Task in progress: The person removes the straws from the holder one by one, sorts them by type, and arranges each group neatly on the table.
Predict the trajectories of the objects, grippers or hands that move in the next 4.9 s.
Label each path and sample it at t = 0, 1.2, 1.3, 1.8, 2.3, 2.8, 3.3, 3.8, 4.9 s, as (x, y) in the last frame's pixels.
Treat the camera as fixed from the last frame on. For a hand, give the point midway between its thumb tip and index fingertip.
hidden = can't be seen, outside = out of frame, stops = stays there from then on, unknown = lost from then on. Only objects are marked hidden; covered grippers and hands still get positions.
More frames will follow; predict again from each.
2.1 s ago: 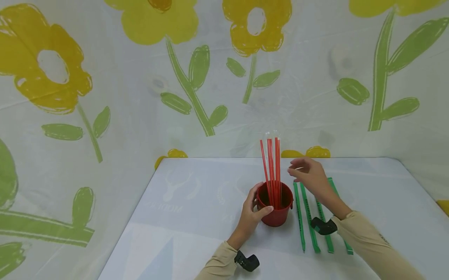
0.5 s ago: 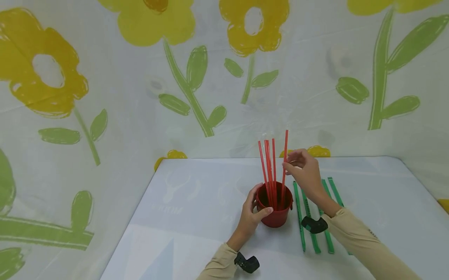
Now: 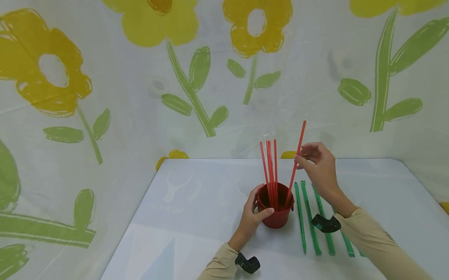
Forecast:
red wrapped straw: (295, 164) (325, 153) (326, 153) (333, 159) (341, 169) (354, 183) (362, 199) (364, 210) (359, 217)
right hand: (299, 151) (333, 142) (334, 142) (339, 146) (344, 154) (353, 164) (357, 177) (358, 191) (355, 201)

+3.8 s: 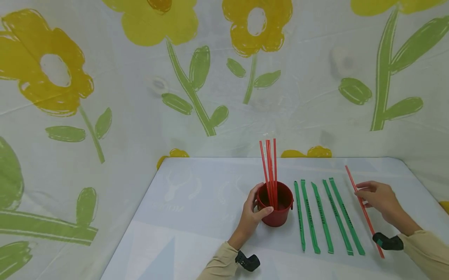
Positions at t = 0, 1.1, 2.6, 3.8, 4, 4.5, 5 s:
right hand: (358, 190) (355, 200) (332, 173) (296, 164) (291, 163) (278, 163) (276, 166)

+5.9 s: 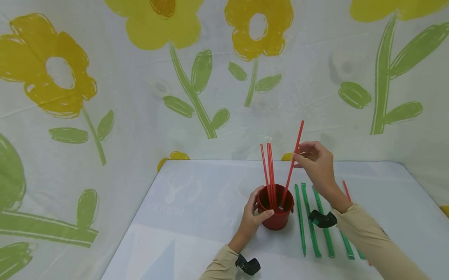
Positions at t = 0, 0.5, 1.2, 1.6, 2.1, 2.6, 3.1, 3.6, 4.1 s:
red wrapped straw: (292, 165) (307, 153) (330, 155) (339, 162) (349, 174) (362, 186) (368, 196) (369, 205) (368, 215)
right hand: (296, 149) (313, 139) (336, 139) (345, 144) (354, 153) (364, 164) (367, 174) (367, 183) (365, 194)

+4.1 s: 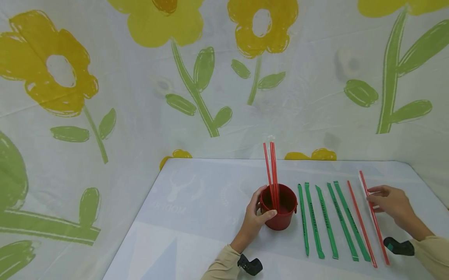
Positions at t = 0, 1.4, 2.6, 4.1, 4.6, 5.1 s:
right hand: (370, 195) (370, 195) (341, 176) (306, 164) (293, 164) (283, 163)

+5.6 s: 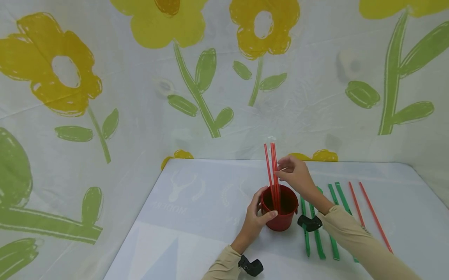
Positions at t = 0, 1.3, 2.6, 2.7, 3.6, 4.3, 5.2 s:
red wrapped straw: (276, 178) (295, 164) (342, 166) (344, 169) (364, 190) (385, 207) (395, 225)
right hand: (275, 167) (297, 149) (350, 144) (353, 146) (370, 164) (385, 179) (390, 200)

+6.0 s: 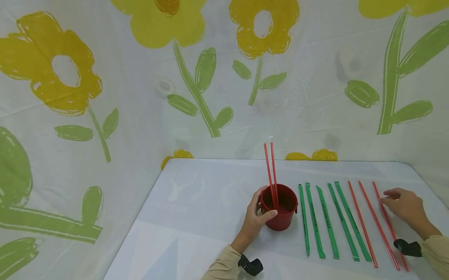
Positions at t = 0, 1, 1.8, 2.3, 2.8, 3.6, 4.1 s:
right hand: (387, 199) (360, 177) (336, 171) (317, 167) (296, 166) (274, 170) (274, 169)

